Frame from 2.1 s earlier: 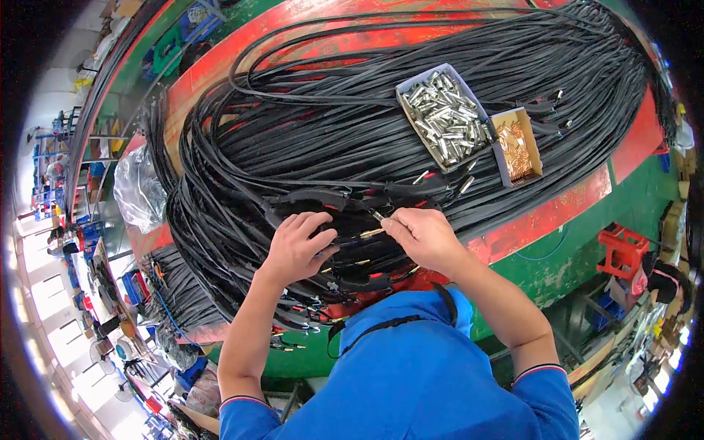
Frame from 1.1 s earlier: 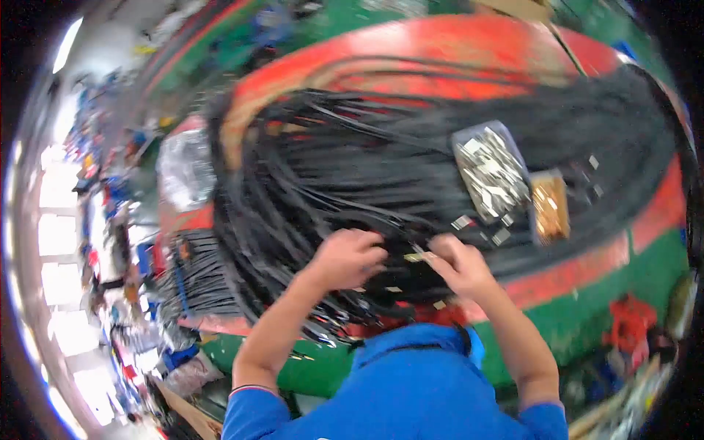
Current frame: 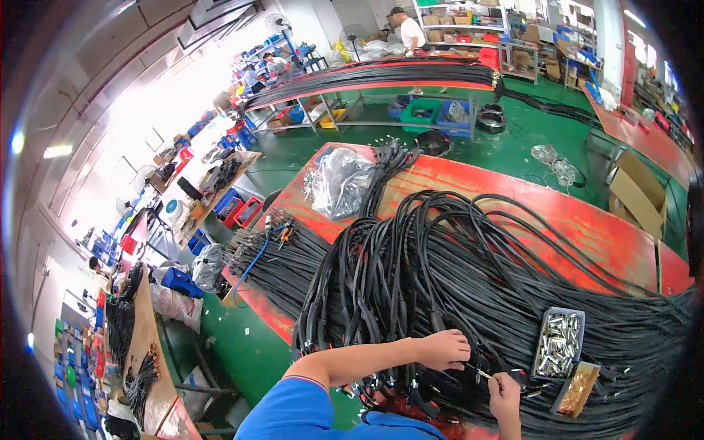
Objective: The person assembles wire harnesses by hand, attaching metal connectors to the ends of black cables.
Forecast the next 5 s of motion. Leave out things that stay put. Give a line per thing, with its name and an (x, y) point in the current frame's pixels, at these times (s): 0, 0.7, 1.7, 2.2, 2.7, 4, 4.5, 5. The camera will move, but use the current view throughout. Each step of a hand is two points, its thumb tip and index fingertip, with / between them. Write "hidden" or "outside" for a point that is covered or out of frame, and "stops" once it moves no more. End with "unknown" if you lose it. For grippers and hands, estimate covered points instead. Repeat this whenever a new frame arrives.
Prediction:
small copper contact tip: (489, 377) (485, 372) (483, 375) (476, 381) (480, 377) (478, 370) (488, 369) (496, 371)
silver metal nozzle: hidden hidden hidden hidden hidden hidden (527, 354) (508, 377)
left hand: (461, 371)/(463, 361) (460, 370)/(463, 363) (459, 373)/(464, 366) (456, 375)/(463, 369) (459, 373)/(463, 367) (462, 371)/(468, 363) (468, 369)/(476, 361) (472, 369)/(478, 361)
right hand: (495, 379)/(496, 382) (489, 383)/(496, 373) (484, 382)/(489, 379) (482, 380)/(473, 391) (484, 382)/(488, 380) (540, 351)/(550, 339) (530, 357)/(529, 350) (516, 380)/(511, 373)

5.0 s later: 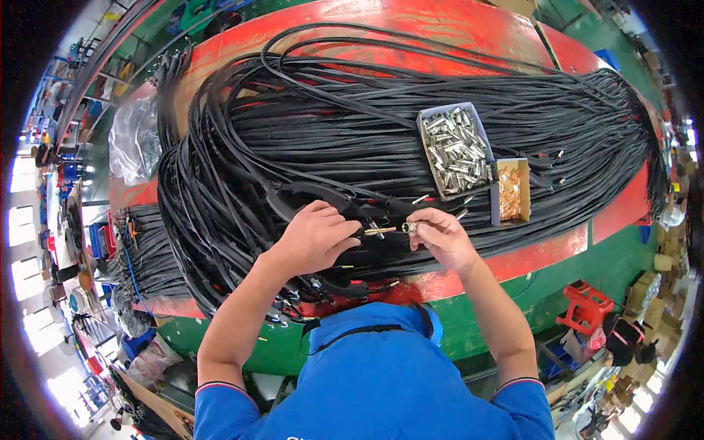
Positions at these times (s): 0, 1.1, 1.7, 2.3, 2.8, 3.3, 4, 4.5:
silver metal nozzle: (410, 228) (377, 238) (377, 240) (375, 247) (375, 241) (373, 241) (375, 230) (368, 232)
left hand: (357, 243)/(357, 230) (355, 252)/(356, 238) (355, 253)/(354, 240) (352, 256)/(344, 250) (352, 252)/(344, 246) (352, 251)/(344, 243) (347, 244)/(347, 233) (351, 244)/(350, 234)
right hand: (423, 227)/(411, 220) (380, 249)/(382, 235) (377, 244)/(379, 247) (369, 239)/(372, 259) (368, 244)/(378, 241) (371, 248)/(378, 245) (388, 226)/(391, 219) (375, 237)/(381, 238)

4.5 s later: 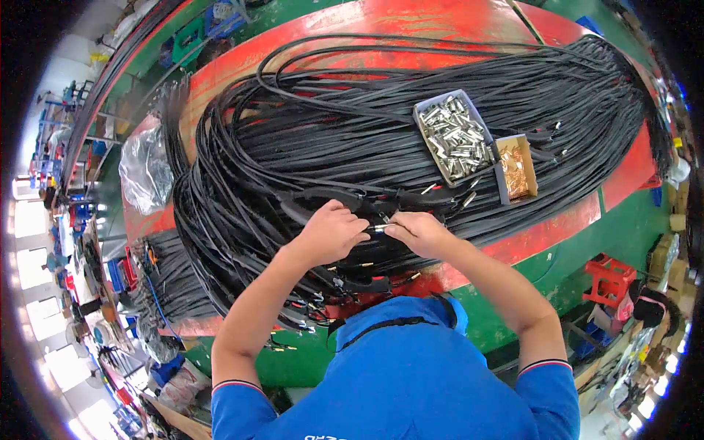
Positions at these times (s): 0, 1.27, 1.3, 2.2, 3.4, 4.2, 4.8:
black cable with torch handle: (319, 223) (350, 179) stops
silver metal nozzle: (383, 229) (408, 170) stops
black cable with torch handle: hidden (319, 269) (319, 269) (310, 268) (349, 247) (345, 249) (347, 253)
small copper contact tip: hidden hidden hidden hidden (436, 242) (435, 246) (416, 245)
left hand: (367, 239)/(365, 230) (306, 254)/(302, 244) (302, 260)/(298, 250) (339, 265)/(339, 261) (387, 261)/(381, 253) (389, 256)/(385, 250) (391, 260)/(392, 250)
right hand: (389, 230)/(396, 231) (511, 169)/(516, 167) (510, 169)/(515, 166) (504, 163)/(509, 160) (441, 234)/(437, 232) (443, 235)/(438, 244) (423, 242)/(421, 240)

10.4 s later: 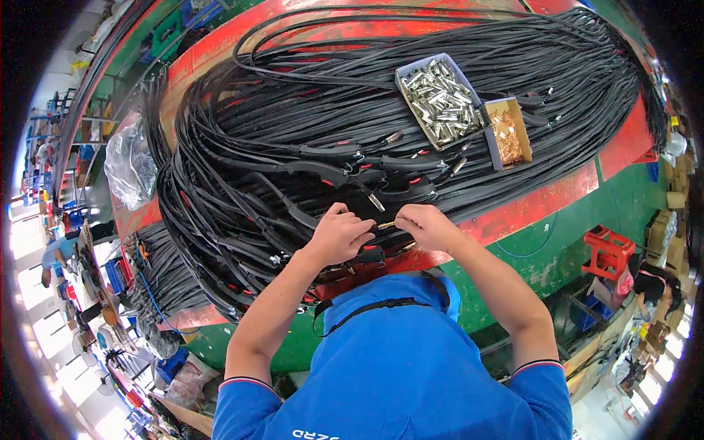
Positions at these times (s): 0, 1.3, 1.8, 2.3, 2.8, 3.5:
black cable with torch handle: (329, 231) (330, 231) (330, 223) (345, 225) (346, 219) (328, 225)
small copper contact tip: (395, 223) (396, 222) (395, 213) (409, 212) (411, 201) (399, 216)
silver metal nozzle: hidden hidden hidden hidden (438, 117) (423, 207)
left hand: (374, 238)/(374, 228) (376, 237)/(377, 226) (376, 230)/(377, 218) (391, 227)/(386, 220) (392, 219)/(387, 215) (377, 233)/(377, 223)
right hand: (399, 223)/(402, 222) (400, 223)/(403, 222) (431, 168)/(437, 172) (447, 110)/(440, 103) (447, 118)/(440, 109) (424, 218)/(421, 205)

